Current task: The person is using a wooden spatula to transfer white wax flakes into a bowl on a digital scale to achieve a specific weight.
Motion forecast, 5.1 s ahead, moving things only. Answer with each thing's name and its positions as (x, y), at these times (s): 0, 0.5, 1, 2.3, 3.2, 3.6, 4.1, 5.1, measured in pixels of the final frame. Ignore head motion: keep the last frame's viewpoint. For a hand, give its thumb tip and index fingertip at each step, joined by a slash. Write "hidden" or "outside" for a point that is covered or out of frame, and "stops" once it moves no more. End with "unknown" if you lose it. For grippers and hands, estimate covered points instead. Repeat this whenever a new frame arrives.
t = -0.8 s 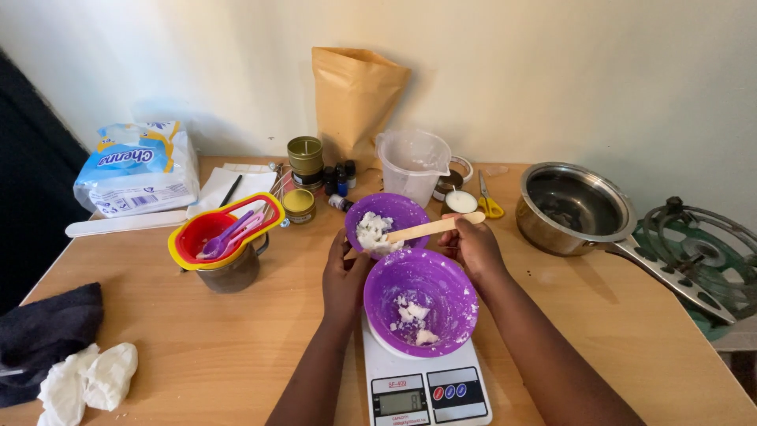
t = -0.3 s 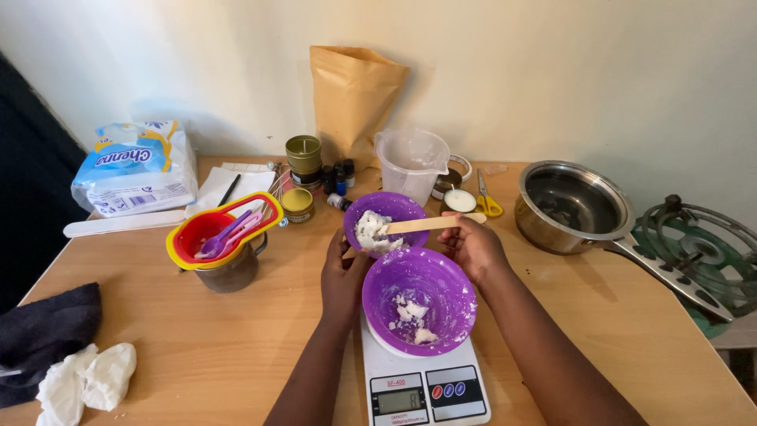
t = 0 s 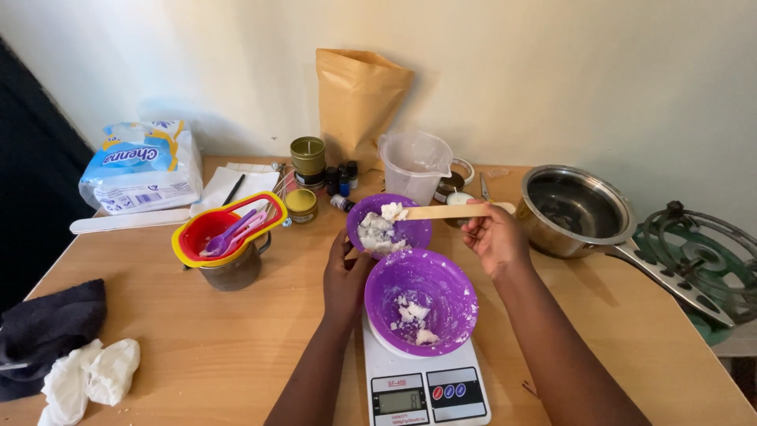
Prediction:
wooden spatula: (450, 212) (470, 229) (452, 252) (459, 195) (444, 216) (442, 226) (427, 231) (461, 204)
scoop of white wax flakes: (394, 212) (418, 270) (412, 307) stops
small clump of white wax flakes: hidden hidden hidden hidden hidden hidden (381, 244) (398, 209)
right hand: (485, 204)/(470, 202) (504, 188)/(481, 196) (459, 223)/(443, 228) (489, 188)/(475, 184) (465, 204)/(452, 201) (473, 212)/(460, 209) (454, 220)/(439, 218) (513, 192)/(490, 190)

